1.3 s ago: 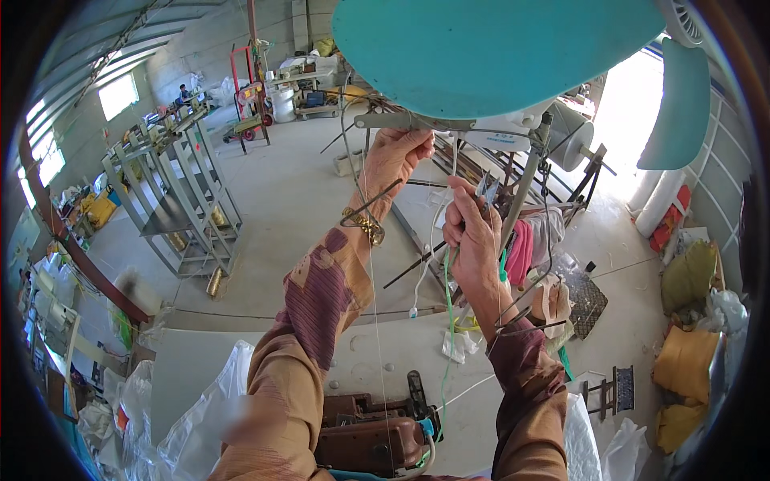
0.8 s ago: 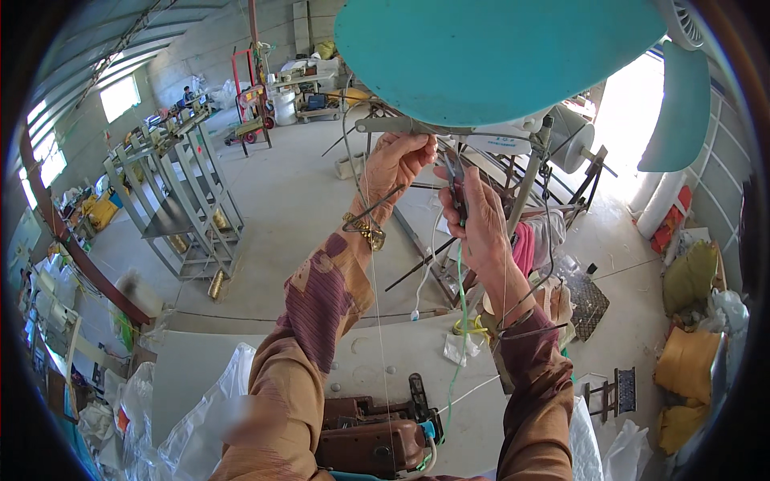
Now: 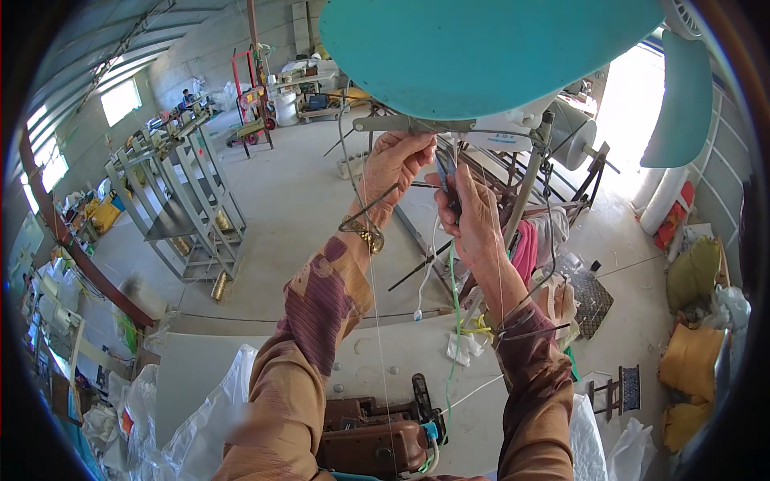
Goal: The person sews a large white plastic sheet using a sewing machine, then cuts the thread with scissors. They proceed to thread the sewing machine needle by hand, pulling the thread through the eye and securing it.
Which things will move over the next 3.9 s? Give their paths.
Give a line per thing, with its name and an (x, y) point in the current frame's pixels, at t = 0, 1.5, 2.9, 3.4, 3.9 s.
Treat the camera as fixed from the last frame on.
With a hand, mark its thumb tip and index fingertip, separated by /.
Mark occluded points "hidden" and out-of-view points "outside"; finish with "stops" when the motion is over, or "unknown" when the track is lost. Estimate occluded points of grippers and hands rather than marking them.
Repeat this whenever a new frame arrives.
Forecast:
metal thread snips with green cord: (449, 180) (468, 177) (472, 220) stops
left hand: (425, 134)/(431, 134) (420, 147)/(426, 153) (417, 125)/(405, 135) stops
right hand: (461, 165)/(429, 183) (447, 173)/(448, 169) (453, 217)/(455, 214) (451, 203)/(450, 204) (450, 210)/(448, 212)

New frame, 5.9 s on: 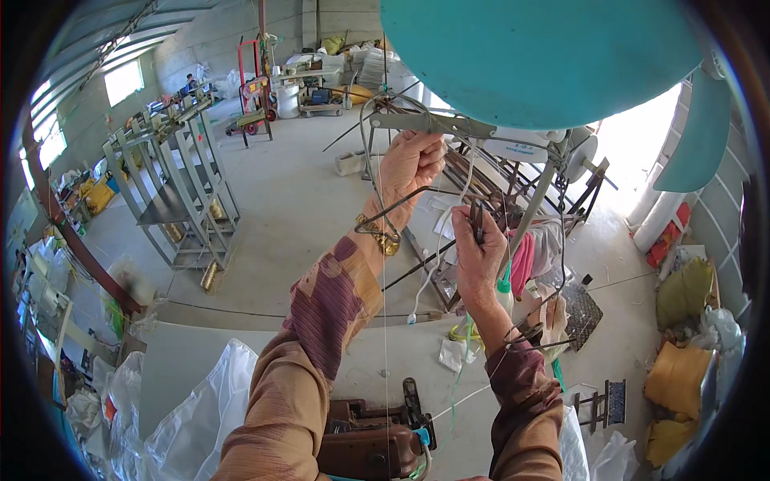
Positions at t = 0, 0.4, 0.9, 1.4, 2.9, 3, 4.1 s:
metal thread snips with green cord: (478, 221) (487, 199) (469, 181) (460, 171) stops
left hand: (440, 129)/(426, 139) (444, 129)/(432, 140) (443, 129)/(434, 138) (445, 130)/(436, 137) (444, 133)/(443, 135) (443, 133)/(442, 135) (439, 129)/(450, 136)
right hand: (457, 215)/(455, 217) (465, 192)/(459, 194) (479, 168)/(454, 173) (479, 160)/(449, 162) (474, 155)/(452, 160) (473, 156)/(451, 161) (469, 166)/(453, 174)

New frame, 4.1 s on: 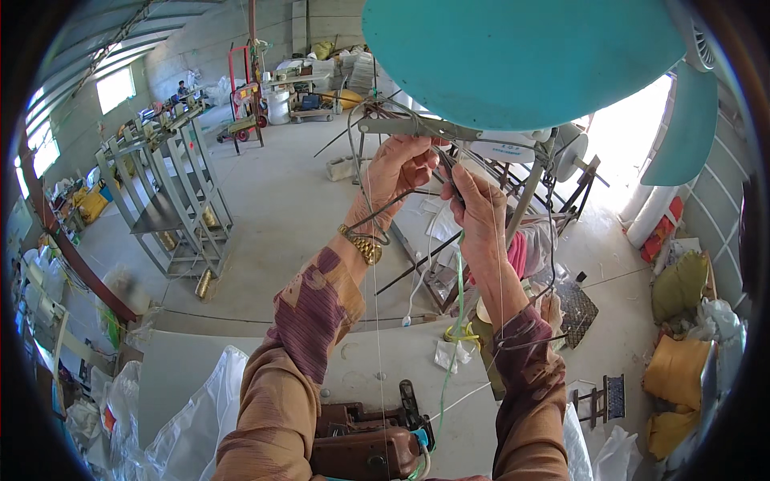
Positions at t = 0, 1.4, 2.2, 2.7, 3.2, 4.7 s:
metal thread snips with green cord: (450, 172) (502, 258) (431, 225) (424, 228) (470, 178) (464, 168)
white sewing thread: (436, 147) (463, 184) (421, 233) (408, 213) (446, 163) (440, 150)
left hand: (428, 132)/(438, 138) (434, 160)/(436, 160) (416, 222)/(416, 228) (401, 208)/(401, 210) (345, 225)/(349, 226) (411, 139)/(418, 122)
right hand: (458, 167)/(443, 176) (490, 255)/(500, 236) (425, 226)/(421, 203) (412, 228)/(416, 213) (450, 165)/(440, 171) (444, 151)/(432, 167)

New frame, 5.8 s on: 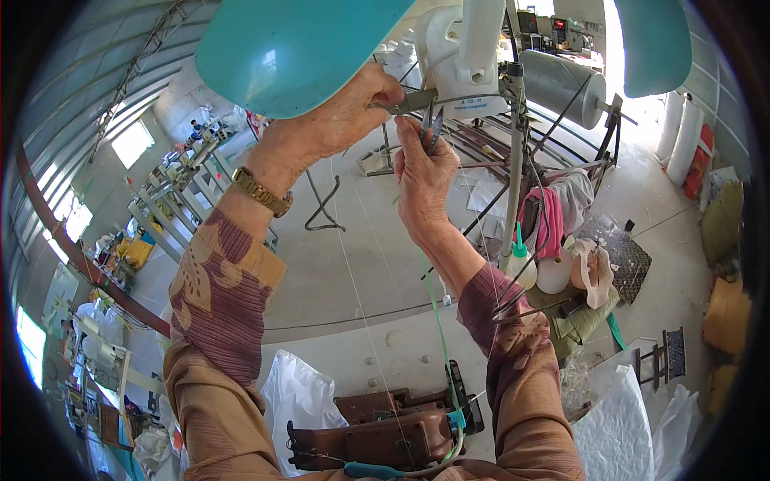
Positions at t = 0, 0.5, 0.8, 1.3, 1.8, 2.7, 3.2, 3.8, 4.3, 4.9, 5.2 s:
metal thread snips with green cord: (430, 130) (429, 131) (428, 131) (425, 131) (432, 130) (471, 222) (499, 262) (499, 380) (513, 404) (500, 418) (500, 418)
white sewing thread: (397, 114) (397, 116) (395, 113) (394, 114) (401, 112) (440, 165) (409, 187) (416, 176) (433, 229) (412, 201) (431, 232)
left hand: (384, 110)/(391, 94) (395, 109)/(391, 101) (394, 100)/(389, 96) (386, 102)/(388, 100) (399, 102)/(391, 98) (433, 153)/(424, 155) (401, 169)/(386, 171) (406, 154)/(397, 156) (416, 154)/(406, 156) (404, 178)/(397, 181) (402, 207)/(396, 201)
right hand: (403, 120)/(392, 133) (402, 119)/(391, 129) (402, 119)/(392, 130) (404, 118)/(392, 129) (404, 120)/(392, 132) (443, 206)/(434, 205) (471, 248)/(465, 247) (495, 386)/(502, 376) (504, 405)/(516, 393) (523, 370)/(525, 362) (457, 267)/(456, 258)

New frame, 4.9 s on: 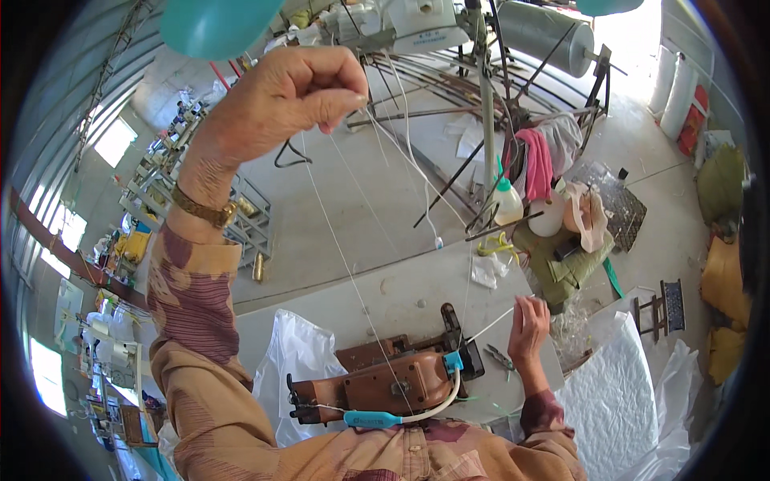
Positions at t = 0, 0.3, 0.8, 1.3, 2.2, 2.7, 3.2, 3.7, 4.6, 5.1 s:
white sewing thread: (373, 123) (396, 152) (373, 148) (395, 132) (370, 108) (375, 107) (376, 110) (381, 107) (385, 98) (427, 129)
left hand: (363, 101)/(357, 106) (365, 129)/(359, 125) (348, 132)/(346, 123) (356, 122)/(355, 105) (364, 88)/(373, 80) (371, 95)/(376, 92) (375, 97)/(370, 105) (379, 107)/(373, 114) (373, 100)/(377, 99) (265, 192)/(270, 185)
right hand: (518, 309)/(520, 300) (438, 197)/(436, 189) (398, 137)/(379, 146) (403, 136)/(398, 128) (397, 122)/(383, 115) (397, 130)/(381, 127) (397, 134)/(382, 127) (383, 111)/(374, 83) (385, 97)/(394, 87) (427, 116)/(429, 108)

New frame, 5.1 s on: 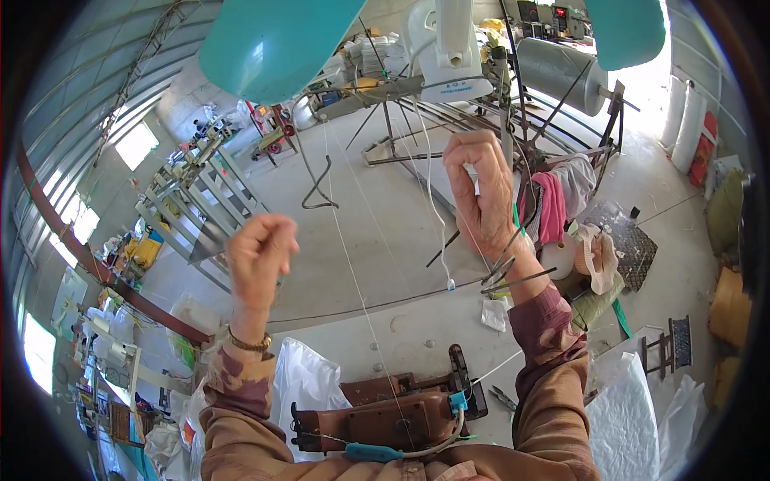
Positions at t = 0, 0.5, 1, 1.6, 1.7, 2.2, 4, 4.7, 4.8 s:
white sewing thread: (451, 180) (447, 248) (446, 282) (454, 284) (452, 284) (454, 265) stops
left hand: (290, 227)/(295, 220) (400, 278)/(400, 270) (444, 311)/(458, 307) (438, 283)/(437, 279) (439, 282)/(438, 279) (441, 272)/(441, 268) (447, 280)/(443, 283) (437, 279)/(434, 278) (436, 278)/(433, 277)
right hand: (451, 167)/(455, 160) (451, 245)/(451, 246) (446, 281)/(440, 286) (465, 283)/(460, 288) (465, 283)/(461, 286) (488, 281)/(481, 275) (458, 280)/(459, 271) (479, 259)/(474, 248) (482, 258)/(475, 249)

